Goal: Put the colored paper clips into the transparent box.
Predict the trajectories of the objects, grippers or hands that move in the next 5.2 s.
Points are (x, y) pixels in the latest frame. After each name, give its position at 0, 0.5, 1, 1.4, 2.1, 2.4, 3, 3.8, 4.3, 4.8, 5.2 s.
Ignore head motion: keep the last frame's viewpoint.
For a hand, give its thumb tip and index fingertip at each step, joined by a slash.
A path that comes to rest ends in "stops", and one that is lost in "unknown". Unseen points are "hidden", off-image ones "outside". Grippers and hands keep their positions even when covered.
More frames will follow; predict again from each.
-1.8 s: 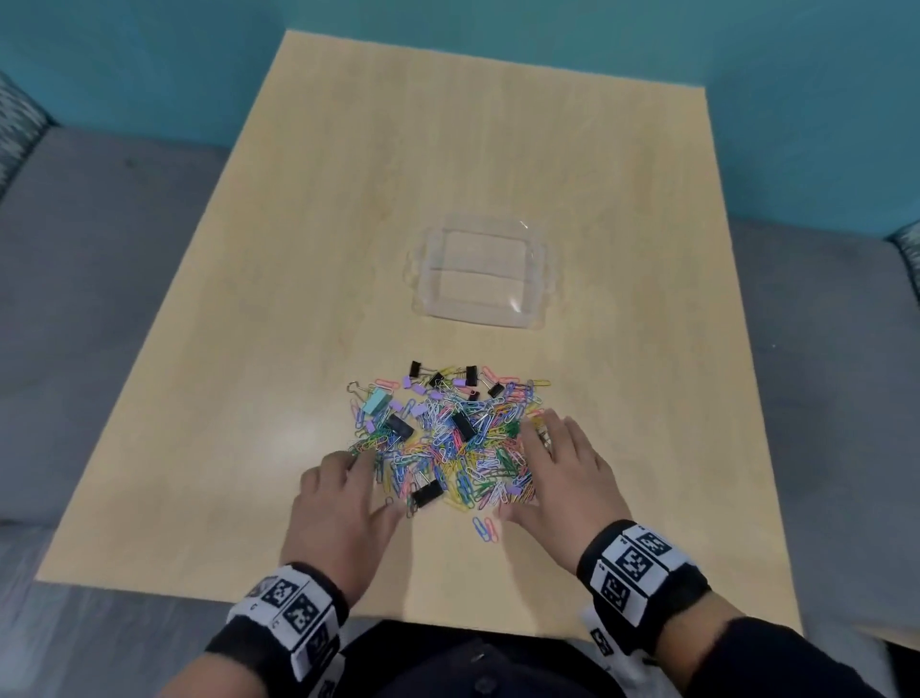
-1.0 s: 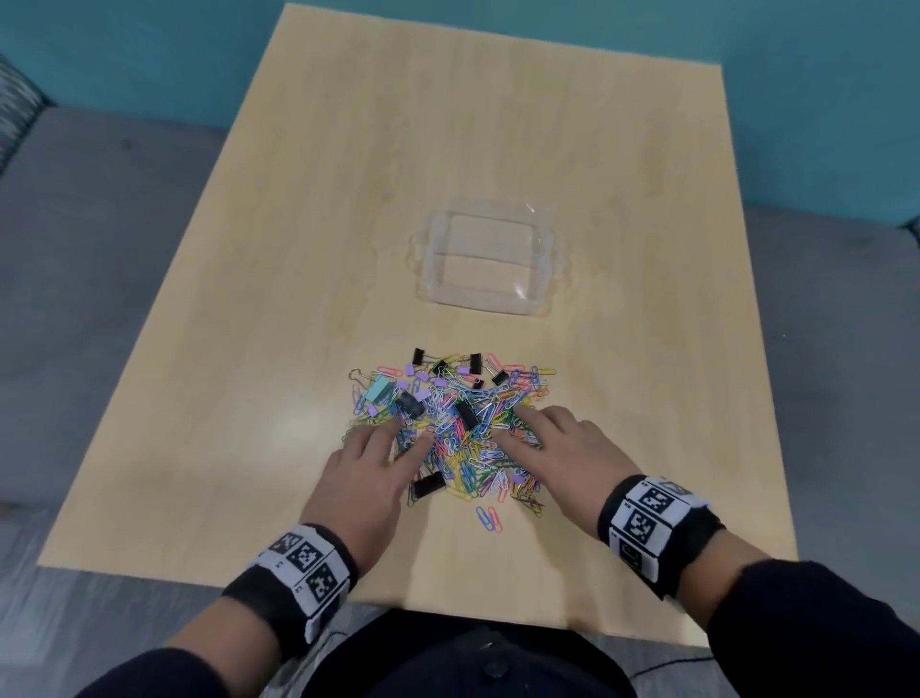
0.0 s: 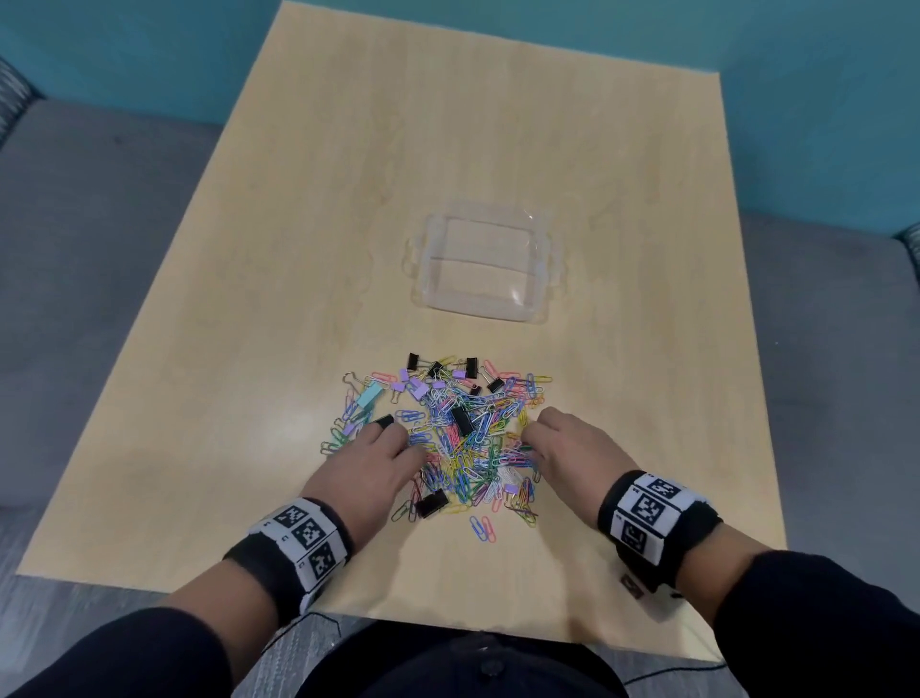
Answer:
large black binder clip: (433, 504) (433, 504) (433, 504) (433, 504) (433, 504) (433, 504) (432, 534) (419, 577) (371, 527) (302, 428) (306, 429)
small purple binder clip: hidden hidden hidden hidden hidden hidden (505, 517) (500, 540) (540, 482) (578, 428) (583, 418)
small bunch of colored paper clips: hidden (544, 434) (526, 296) (486, 275) stops
left hand: (373, 487)/(414, 457) (382, 459)/(394, 458) (423, 293)/(425, 291) (421, 269)/(423, 251) (363, 499)/(358, 490) (380, 542)/(376, 517) (379, 608)/(408, 533) (437, 596)/(409, 568) (389, 537)/(385, 508) (344, 481)/(338, 459) (398, 566)/(405, 507)
right hand: (539, 455)/(535, 453) (539, 444)/(538, 444) (530, 295)/(534, 288) (538, 286)/(527, 268) (555, 478)/(553, 432) (550, 542)/(540, 486) (557, 599)/(513, 514) (510, 579)/(527, 557) (506, 534)/(503, 527) (586, 430)/(583, 423) (522, 544)/(516, 483)

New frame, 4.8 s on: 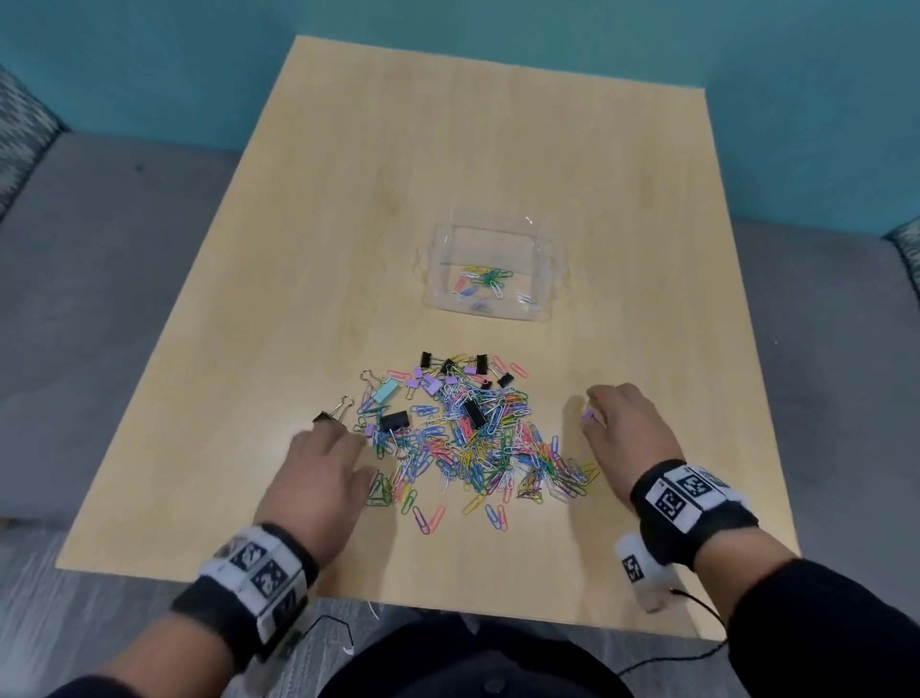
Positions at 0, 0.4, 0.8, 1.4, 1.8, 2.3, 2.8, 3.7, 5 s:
large black binder clip: (474, 413) (474, 413) (474, 413) (474, 413) (468, 402) (496, 428) (437, 425) (329, 421) (329, 421)
large black binder clip: (394, 422) (394, 422) (394, 422) (376, 407) stops
pile of colored paper clips: (471, 449) (473, 448) (471, 447) (476, 462) (476, 470) (498, 473) (510, 471) (463, 462) (475, 445)
left hand: (366, 469)/(359, 450) (419, 550)/(424, 496) (456, 553)/(455, 483) (436, 495)/(430, 441) (460, 452)/(469, 403) (479, 427)/(482, 415) (493, 426)/(497, 410) (417, 541)/(410, 465) (416, 461)/(433, 456)
right hand: (594, 419)/(591, 412) (537, 529)/(529, 471) (496, 538)/(497, 469) (517, 474)/(515, 422) (500, 497)/(492, 457) (533, 493)/(524, 459) (544, 496)/(534, 464) (512, 499)/(507, 435) (519, 449)/(505, 444)

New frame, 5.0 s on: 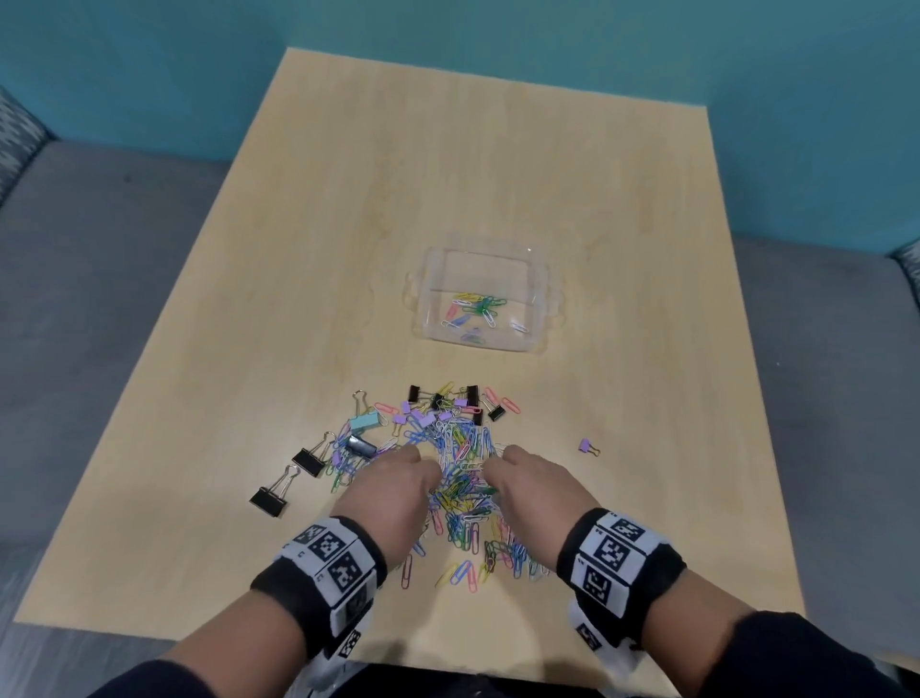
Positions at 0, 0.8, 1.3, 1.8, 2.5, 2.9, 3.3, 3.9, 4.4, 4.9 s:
pile of colored paper clips: (463, 489) (466, 492) (465, 504) (468, 495) (470, 492) (476, 489) (476, 489) (468, 484) (470, 470) (472, 470)
left hand: (401, 505)/(418, 500) (447, 307)/(450, 293) (413, 608)/(403, 499) (428, 535)/(453, 493) (432, 465)/(436, 475) (454, 310)/(455, 310) (433, 417)/(441, 417) (419, 580)/(420, 518) (450, 551)/(454, 475) (426, 501)/(453, 489)
right hand: (509, 494)/(495, 489) (515, 316)/(514, 296) (541, 608)/(524, 494) (530, 535)/(498, 501) (516, 478)/(509, 482) (514, 312)/(512, 313) (556, 440)/(539, 429) (531, 554)/(509, 516) (508, 529)/(482, 471) (529, 505)/(498, 483)

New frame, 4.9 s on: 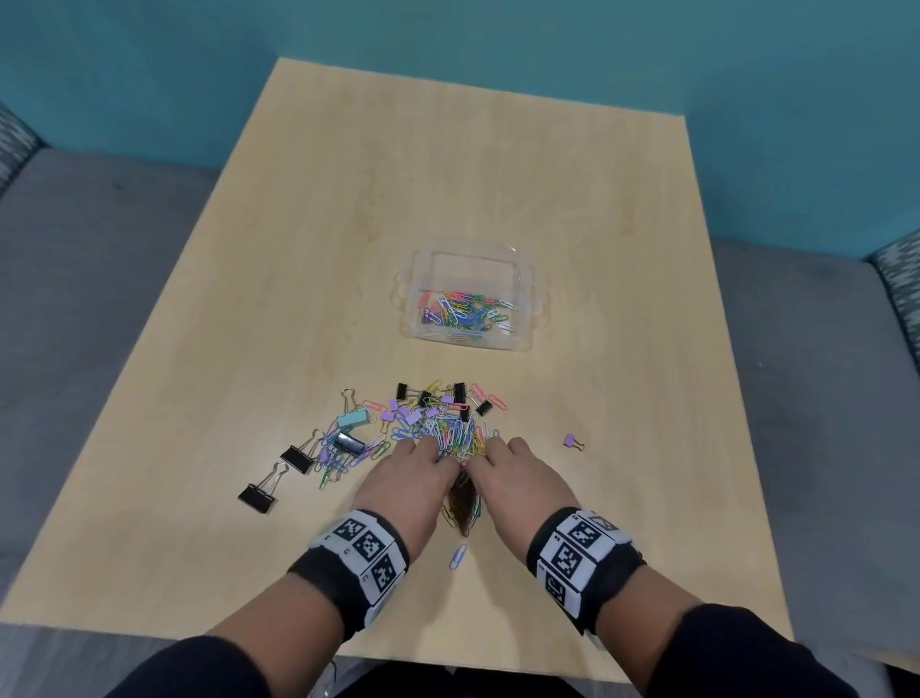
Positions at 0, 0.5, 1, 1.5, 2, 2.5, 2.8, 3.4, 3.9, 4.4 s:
pile of colored paper clips: (459, 463) (463, 467) (467, 466) (467, 466) (461, 476) (459, 444) (459, 442) (467, 460) (458, 468) (458, 468)
left hand: (413, 495)/(440, 484) (431, 475)/(429, 478) (445, 298)/(444, 299) (412, 490)/(410, 485) (419, 536)/(414, 499) (447, 501)/(456, 451) (428, 481)/(449, 464) (442, 455)/(446, 457) (458, 287)/(460, 283) (366, 583)/(392, 594)
right hand: (514, 498)/(485, 477) (508, 471)/(491, 467) (494, 297)/(492, 298) (533, 481)/(538, 479) (508, 519)/(497, 501) (494, 510)/(473, 458) (505, 487)/(480, 459) (516, 451)/(507, 451) (490, 293)/(482, 285) (566, 579)/(559, 573)

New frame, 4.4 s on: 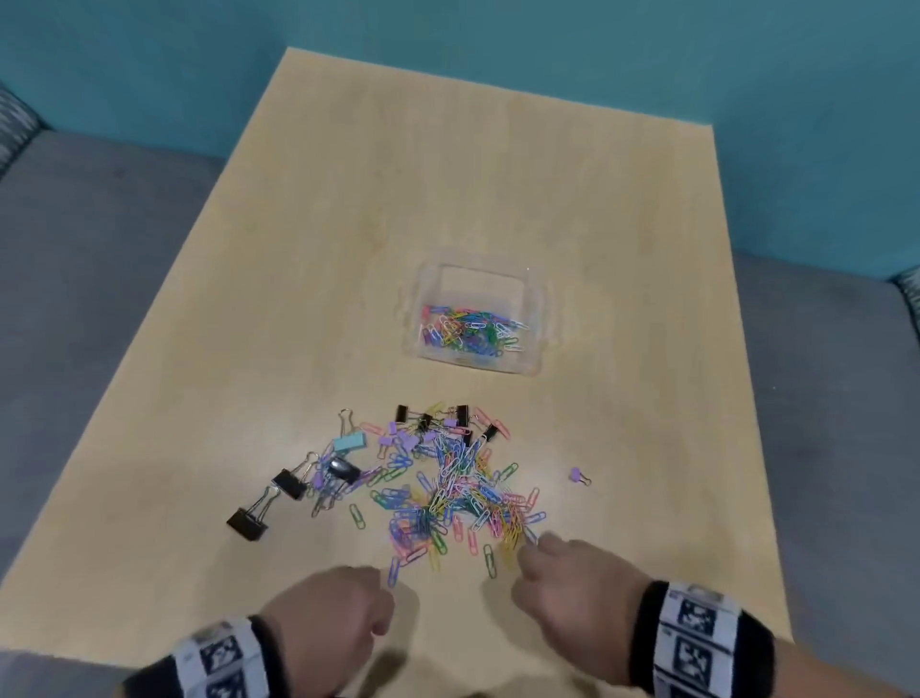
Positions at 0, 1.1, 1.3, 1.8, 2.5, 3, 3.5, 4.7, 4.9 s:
pile of colored paper clips: (453, 504) (449, 464) (450, 470) (454, 496) stops
left hand: (354, 628)/(381, 636) (422, 528)/(447, 483) (406, 521)/(434, 504) (416, 502)/(420, 504) (464, 308)/(466, 291) (413, 609)/(410, 599) (433, 555)/(428, 464) (425, 482)/(427, 490) (422, 478)/(428, 485)
right hand: (566, 633)/(558, 626) (490, 534)/(470, 502) (499, 519)/(472, 497) (507, 507)/(496, 502) (492, 312)/(498, 304) (551, 590)/(548, 579) (474, 554)/(486, 465) (503, 492)/(490, 492) (492, 487)/(489, 489)

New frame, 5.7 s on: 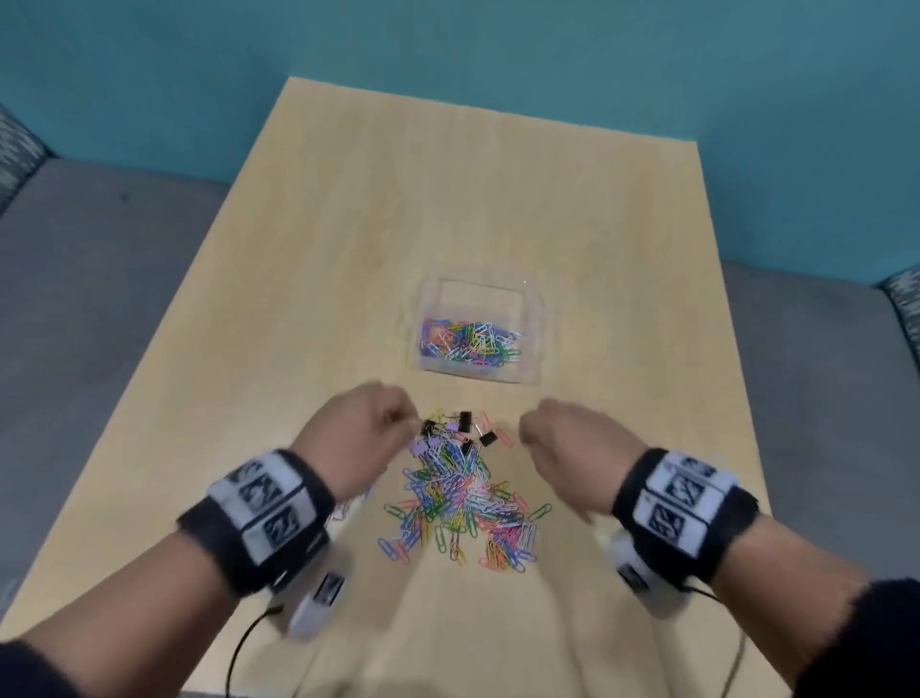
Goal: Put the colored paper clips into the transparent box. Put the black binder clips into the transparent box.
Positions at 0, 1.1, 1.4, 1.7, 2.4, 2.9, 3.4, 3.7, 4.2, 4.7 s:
pile of colored paper clips: (460, 508) (455, 477) (457, 487) (457, 506) (466, 519) (466, 519) (458, 511) (442, 529) stops
left hand: (417, 423)/(413, 432) (437, 535)/(457, 477) (402, 521)/(437, 506) (397, 510)/(425, 506) (447, 399)/(450, 399) (441, 384)/(447, 362) (454, 607)/(445, 522) (392, 588)/(372, 516) (358, 576)/(368, 521) (358, 496)/(361, 480)
right hand: (540, 440)/(528, 445) (482, 550)/(472, 490) (501, 527)/(475, 494) (514, 529)/(485, 499) (509, 412)/(508, 412) (512, 396)/(511, 361) (460, 594)/(474, 517) (482, 554)/(493, 489) (470, 570)/(477, 507) (485, 571)/(482, 512)

